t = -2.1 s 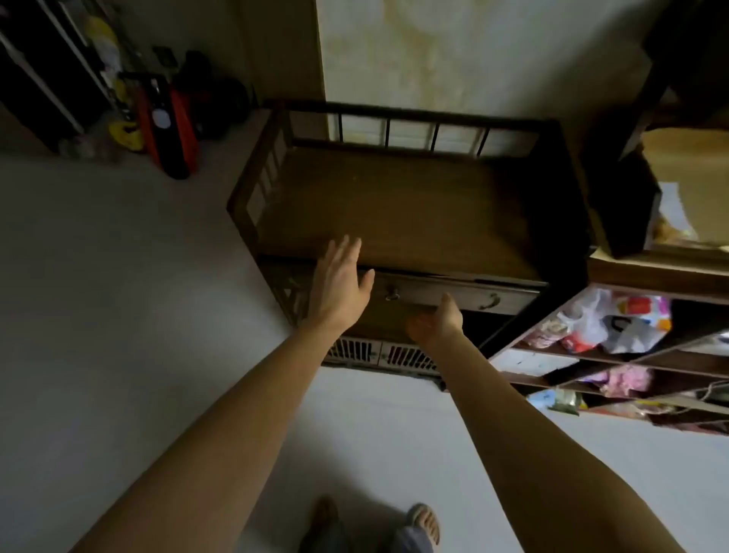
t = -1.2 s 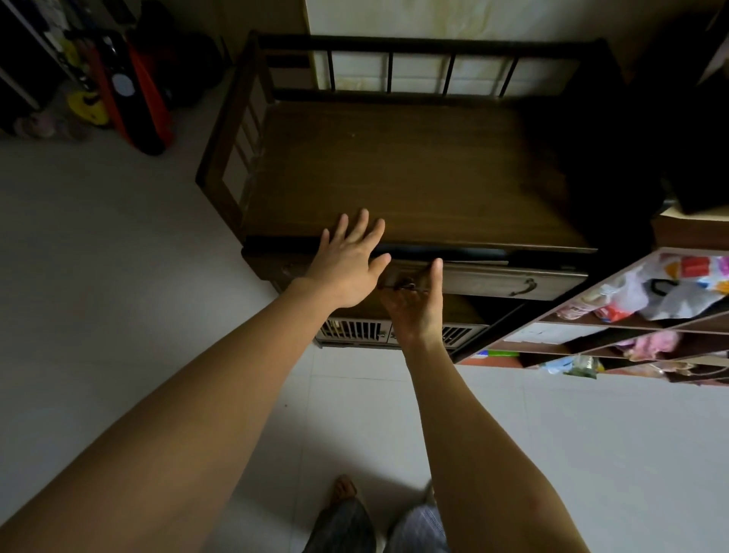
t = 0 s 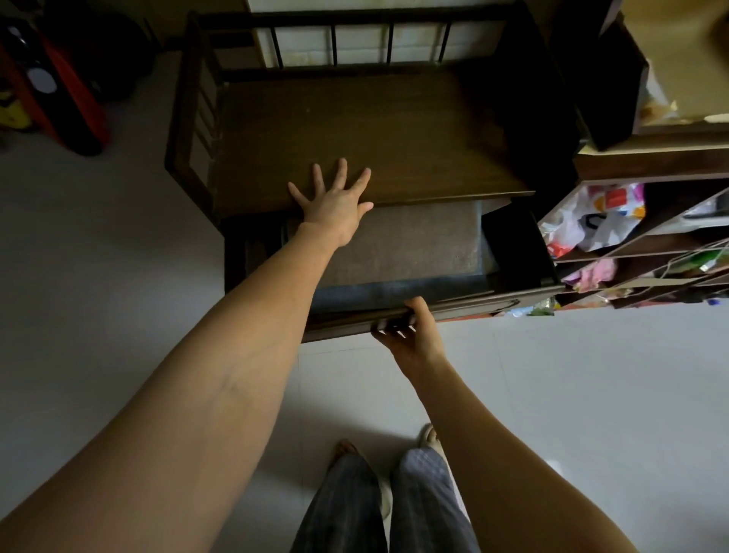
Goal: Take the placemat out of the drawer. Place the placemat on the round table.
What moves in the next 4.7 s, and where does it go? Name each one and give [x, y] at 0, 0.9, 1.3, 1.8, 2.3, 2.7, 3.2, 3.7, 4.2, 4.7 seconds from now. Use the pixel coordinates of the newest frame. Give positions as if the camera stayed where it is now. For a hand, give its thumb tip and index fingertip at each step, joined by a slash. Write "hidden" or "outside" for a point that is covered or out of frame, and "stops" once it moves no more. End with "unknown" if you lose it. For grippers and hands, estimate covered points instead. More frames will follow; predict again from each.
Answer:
brown placemat: [393, 243] [393, 243] [393, 243] [455, 187] [435, 168] [443, 133] hidden hidden hidden hidden
blue-grey placemat: [393, 293] [393, 293] [393, 293] [410, 304] [400, 302] [400, 297] [436, 349] outside outside outside
stack of blue and brown placemats: [396, 257] [396, 257] [396, 257] [405, 266] [399, 262] [403, 263] [432, 305] outside outside outside
left hand: [371, 201]/[368, 165] [377, 201]/[366, 168] [412, 198]/[399, 159] [412, 198]/[398, 160] [408, 197]/[399, 160] [402, 198]/[399, 161] [495, 218]/[480, 178] outside outside unknown
right hand: [394, 301]/[394, 307] [486, 295]/[479, 302] [448, 228]/[500, 233] [444, 226]/[475, 246] [449, 235]/[466, 251] [462, 229]/[480, 246] [530, 251]/[534, 263] outside outside unknown

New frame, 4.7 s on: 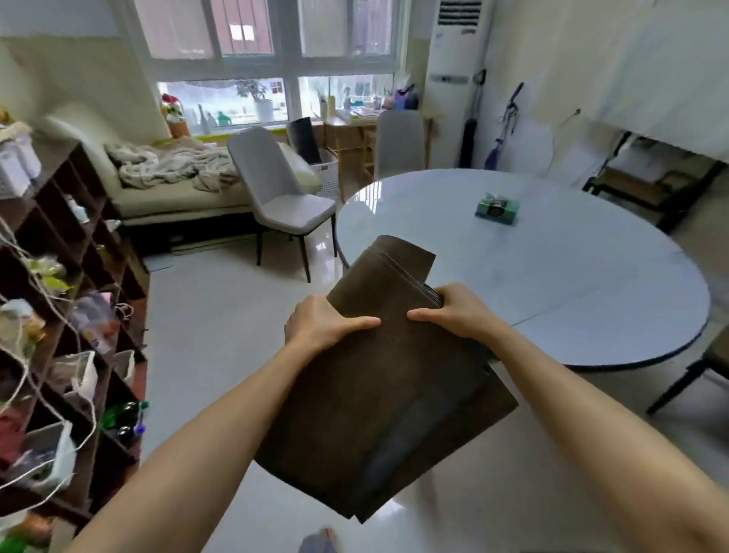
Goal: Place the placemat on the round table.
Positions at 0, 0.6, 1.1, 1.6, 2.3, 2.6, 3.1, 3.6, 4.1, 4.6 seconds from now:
brown placemat: [359, 371] [435, 265] [452, 243] [448, 245] [460, 246] [464, 238] [459, 218] [444, 214] [439, 233] [459, 214]
blue-grey placemat: [416, 422] [464, 313] [478, 283] [465, 278] [480, 268] [491, 260] [465, 237] [443, 220] [435, 229] [458, 217]
stack of blue and brown placemats: [382, 382] [448, 289] [465, 269] [461, 268] [468, 268] [471, 266] [461, 261] [456, 246] [450, 256] [469, 236]
left hand: [383, 316]/[345, 320] [463, 227]/[436, 232] [473, 209]/[449, 217] [468, 213]/[450, 222] [431, 255]/[453, 239] [445, 237]/[444, 244] [437, 199]/[438, 210] [387, 204]/[398, 218] [410, 235]/[412, 233] [436, 224]/[435, 228]
right hand: [405, 313]/[417, 317] [477, 231]/[491, 239] [484, 214]/[499, 220] [482, 217]/[493, 220] [465, 251]/[484, 257] [477, 245]/[485, 261] [478, 227]/[480, 232] [416, 198]/[420, 202] [428, 258]/[433, 249] [468, 235]/[462, 222]

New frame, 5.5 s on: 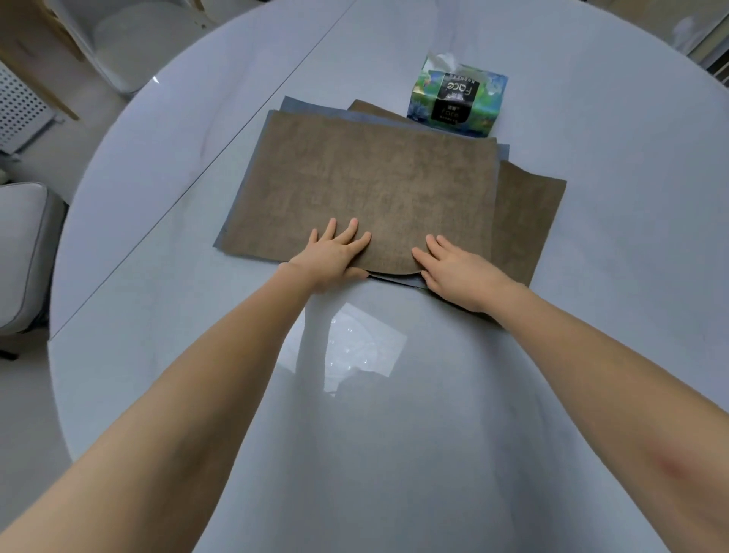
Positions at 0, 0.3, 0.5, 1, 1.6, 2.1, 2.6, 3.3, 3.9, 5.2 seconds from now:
brown placemat: [370, 194] [369, 192] [370, 220] [380, 331] [392, 432] [387, 433] [395, 443] [396, 440] [405, 460] [392, 430]
left hand: [367, 269]/[367, 231] [333, 258]/[369, 234] [335, 299]/[378, 270] [346, 472]/[386, 427] outside outside outside outside outside outside/[386, 508]
right hand: [428, 268]/[418, 238] [465, 259]/[424, 236] [465, 297]/[440, 282] [479, 484]/[459, 449] outside outside outside outside outside outside

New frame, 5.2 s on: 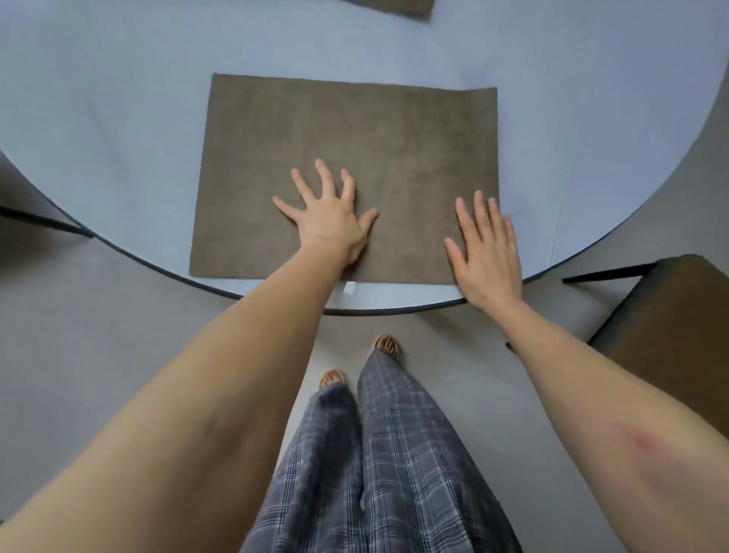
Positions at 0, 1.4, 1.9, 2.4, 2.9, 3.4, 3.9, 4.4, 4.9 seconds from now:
brown placemat: [351, 180] [359, 198] [369, 185] [368, 182] [349, 197] stops
blue-grey placemat: outside outside outside outside outside outside outside outside [541, 58]
left hand: [375, 206]/[344, 170] [350, 131]/[349, 92] [261, 167]/[237, 125] [215, 233]/[208, 188] [122, 70]/[119, 52] outside outside outside outside
right hand: [450, 238]/[463, 201] [373, 158]/[388, 127] [320, 199]/[341, 167] [316, 209]/[336, 174] [299, 75]/[319, 84] outside outside outside [667, 97]/[633, 65]

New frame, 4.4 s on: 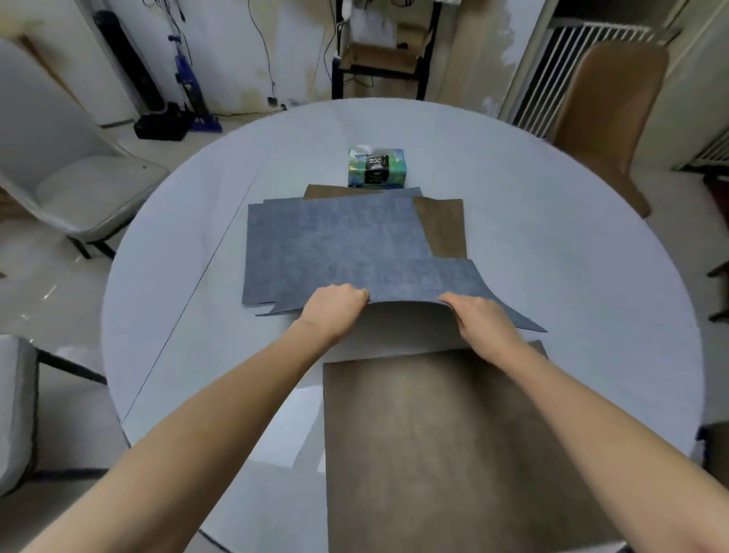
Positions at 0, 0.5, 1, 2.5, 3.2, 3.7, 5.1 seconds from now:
blue-grey placemat: [401, 283] [588, 353] [694, 352] [519, 255] [558, 293] [562, 301] [579, 305]
left hand: [347, 297]/[358, 295] [578, 334]/[577, 327] outside [598, 277]/[578, 272] [656, 333]/[623, 315] [674, 348]/[640, 325] [689, 323]/[649, 325]
right hand: [463, 311]/[440, 299] outside/[688, 384] outside [626, 222]/[596, 237] [653, 269]/[625, 274] [651, 283]/[626, 281] [682, 293]/[650, 275]

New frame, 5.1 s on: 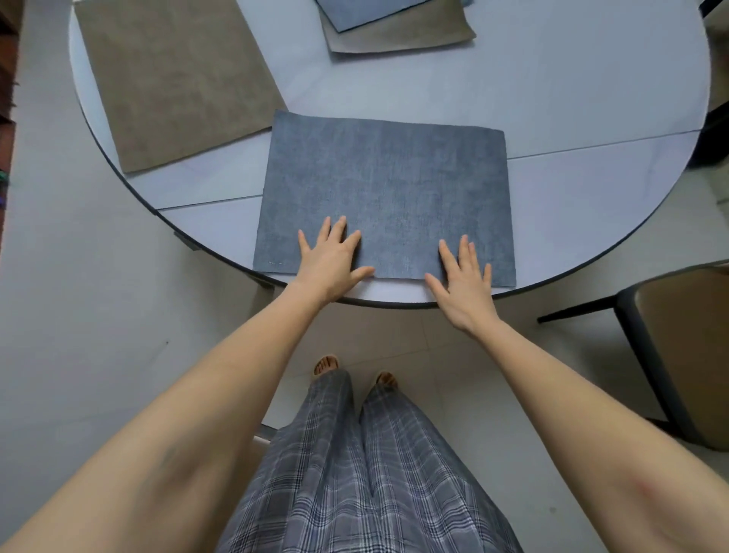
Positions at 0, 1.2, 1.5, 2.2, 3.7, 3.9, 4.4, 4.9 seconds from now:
left hand: [375, 266]/[358, 226] [433, 272]/[417, 219] [410, 224]/[399, 216] [416, 161]/[409, 132] [325, 138]/[314, 105] [297, 126]/[271, 96] [304, 167]/[279, 137] [294, 224]/[269, 192]
right hand: [428, 274]/[444, 240] [444, 263]/[475, 228] [410, 243]/[416, 213] [427, 165]/[438, 137] [360, 161]/[378, 135] stops

